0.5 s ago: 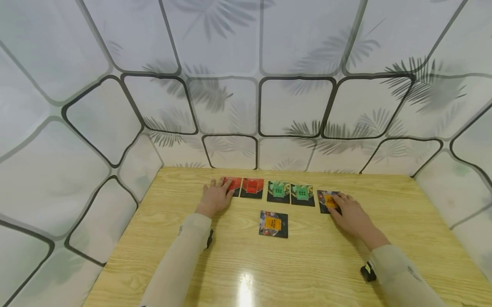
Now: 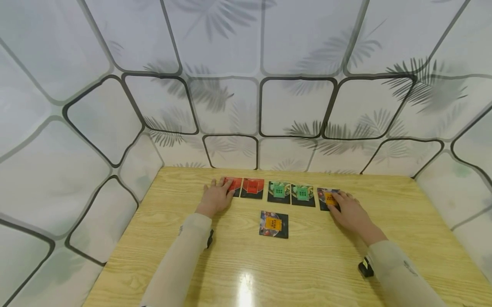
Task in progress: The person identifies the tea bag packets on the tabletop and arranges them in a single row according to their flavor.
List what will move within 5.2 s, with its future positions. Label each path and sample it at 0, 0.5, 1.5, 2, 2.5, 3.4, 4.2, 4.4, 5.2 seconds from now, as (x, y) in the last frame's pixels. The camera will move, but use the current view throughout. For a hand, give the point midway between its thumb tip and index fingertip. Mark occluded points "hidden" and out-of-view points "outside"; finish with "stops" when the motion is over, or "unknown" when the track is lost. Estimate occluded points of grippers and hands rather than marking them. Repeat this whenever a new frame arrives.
orange-label tea bag packet: (274, 224) (274, 224) (274, 224) (274, 224) (278, 222) (289, 224) (311, 225) (317, 225) (333, 228)
right hand: (330, 200) (329, 198) (280, 217) (267, 226) (276, 224) (284, 223) (306, 223) (311, 224) (328, 225)

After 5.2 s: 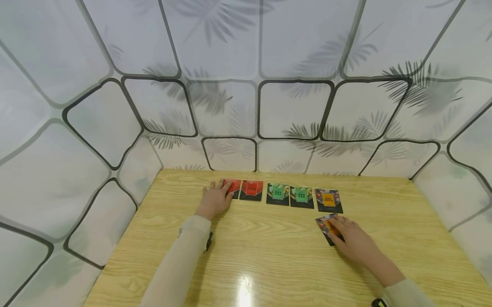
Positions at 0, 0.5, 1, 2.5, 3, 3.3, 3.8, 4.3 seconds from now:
orange-label tea bag packet: (332, 229) (342, 228) (354, 228) (360, 219) (360, 221) (360, 216) (357, 207) (356, 204)
right hand: (326, 227) (337, 226) (347, 225) (355, 215) (355, 216) (355, 212) (351, 204) (351, 200)

